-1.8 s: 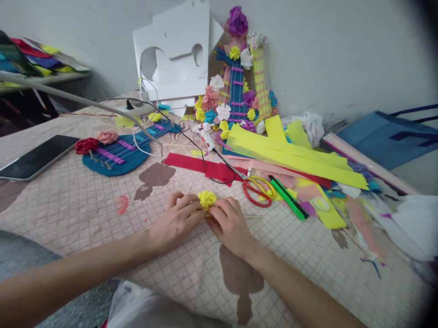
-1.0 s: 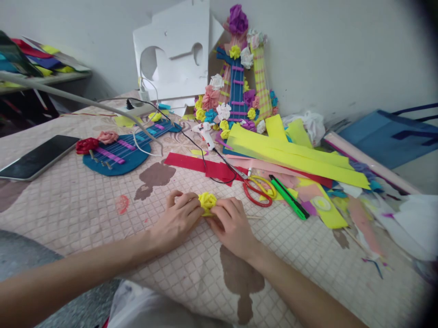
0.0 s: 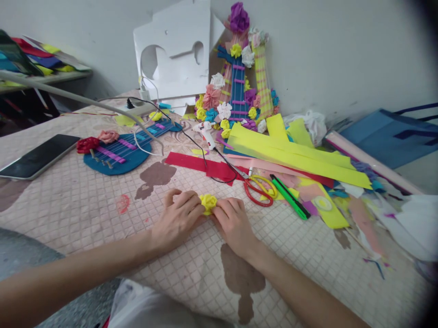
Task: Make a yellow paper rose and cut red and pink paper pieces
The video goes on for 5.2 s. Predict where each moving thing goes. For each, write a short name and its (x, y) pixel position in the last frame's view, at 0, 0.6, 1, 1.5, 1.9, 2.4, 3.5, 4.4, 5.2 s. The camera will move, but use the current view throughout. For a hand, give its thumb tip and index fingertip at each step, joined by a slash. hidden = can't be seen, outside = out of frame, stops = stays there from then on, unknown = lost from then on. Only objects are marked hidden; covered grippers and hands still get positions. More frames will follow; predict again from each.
yellow paper rose: (208, 203) (207, 203) (208, 203) (208, 204) (214, 205) (210, 206) (207, 203) (190, 200) (189, 200)
white hot glue gun: (207, 133) (207, 133) (207, 133) (207, 133) (207, 133) (207, 133) (207, 133) (207, 133) (234, 129)
thin wooden stick: hidden hidden hidden (228, 214) (237, 215) (234, 222) (268, 208) (242, 159) hidden
left hand: (205, 215)/(204, 214) (203, 211)/(203, 214) (204, 211)/(201, 214) (202, 211)/(201, 212) (202, 211)/(203, 213) (205, 215)/(207, 215) (203, 212)/(205, 213) (182, 208)/(186, 209) (177, 205)/(183, 207)
right hand: (213, 214)/(212, 216) (213, 214)/(211, 216) (213, 213)/(211, 216) (231, 216)/(229, 210) (245, 217)/(245, 221) (237, 223)/(237, 227) (269, 218)/(271, 222) (247, 161)/(247, 163) (227, 141)/(230, 145)

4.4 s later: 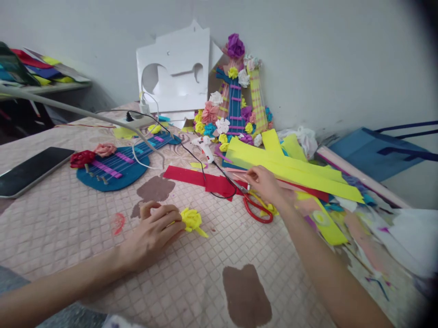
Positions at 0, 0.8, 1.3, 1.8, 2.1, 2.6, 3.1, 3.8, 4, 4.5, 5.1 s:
white hot glue gun: (205, 147) (232, 147) (226, 240) (217, 239) (215, 240) (215, 239) (220, 245) (243, 202) (235, 162) (209, 148) (211, 149)
right hand: (246, 176)/(246, 177) (228, 158)/(231, 161) (231, 247)/(231, 252) (227, 247)/(224, 250) (226, 245)/(222, 250) (227, 245)/(225, 249) (231, 254)/(224, 250) (242, 217)/(240, 214) (233, 172)/(235, 172) (207, 155)/(211, 152) (214, 160)/(216, 153)

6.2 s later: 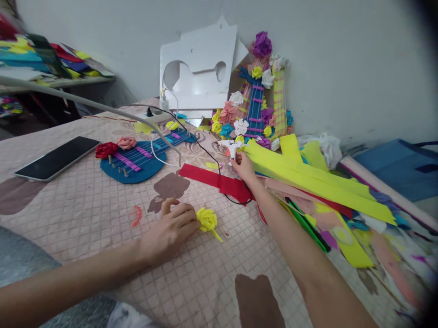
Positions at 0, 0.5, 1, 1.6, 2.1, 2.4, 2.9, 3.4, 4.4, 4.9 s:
yellow paper rose: (207, 220) (207, 220) (206, 220) (206, 219) (207, 220) (206, 219) (207, 218) (207, 218) (233, 215) (230, 218)
left hand: (199, 226)/(202, 228) (197, 225)/(201, 228) (199, 226)/(201, 228) (199, 225)/(201, 228) (198, 226)/(201, 228) (199, 227)/(202, 228) (200, 227)/(202, 223) (199, 224)/(206, 210) (224, 219)/(234, 203) (227, 227)/(235, 204)
right hand: (231, 160)/(233, 155) (224, 162)/(226, 159) (223, 158)/(225, 154) (229, 167)/(231, 161) (241, 164)/(245, 155) (216, 223)/(217, 197) (210, 230)/(208, 206) (210, 230)/(208, 205) (235, 227)/(237, 203) (234, 227)/(236, 205)

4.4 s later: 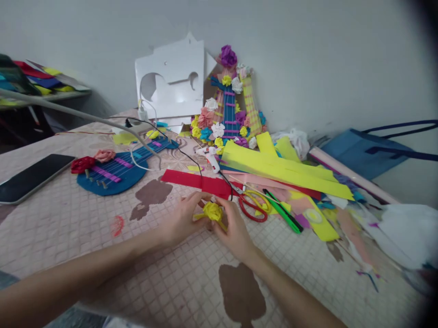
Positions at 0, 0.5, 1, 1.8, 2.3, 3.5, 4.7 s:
yellow paper rose: (213, 211) (212, 215) (212, 215) (206, 205) (205, 202) (203, 197) (209, 208)
left hand: (205, 216)/(212, 200) (209, 224)/(215, 201) (209, 223)/(212, 199) (204, 213)/(205, 187) (203, 212)/(203, 185) (201, 207)/(199, 181) (205, 218)/(208, 189)
right hand: (217, 222)/(216, 199) (216, 223)/(215, 201) (226, 218)/(225, 202) (234, 213)/(229, 205) (211, 233)/(224, 190) (283, 186)/(276, 195) (251, 197)/(248, 208)

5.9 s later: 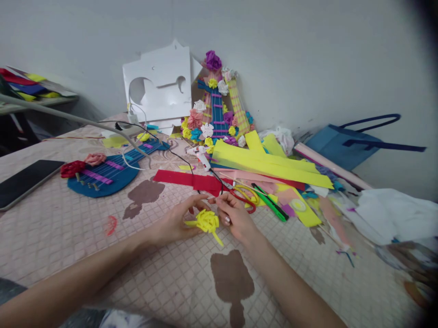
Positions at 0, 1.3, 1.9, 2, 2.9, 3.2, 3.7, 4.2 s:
yellow paper rose: (207, 221) (190, 192) (205, 216) (206, 217) (201, 213) stops
left hand: (201, 230)/(209, 199) (188, 201)/(185, 174) (201, 224)/(207, 194) (200, 224)/(207, 195) (199, 221)/(203, 196) stops
right hand: (216, 200)/(219, 204) (273, 179)/(270, 186) (267, 186)/(267, 187) (265, 186)/(264, 184) (260, 186)/(258, 190) (256, 187)/(258, 197) (244, 193)/(245, 200) (255, 188)/(255, 195)

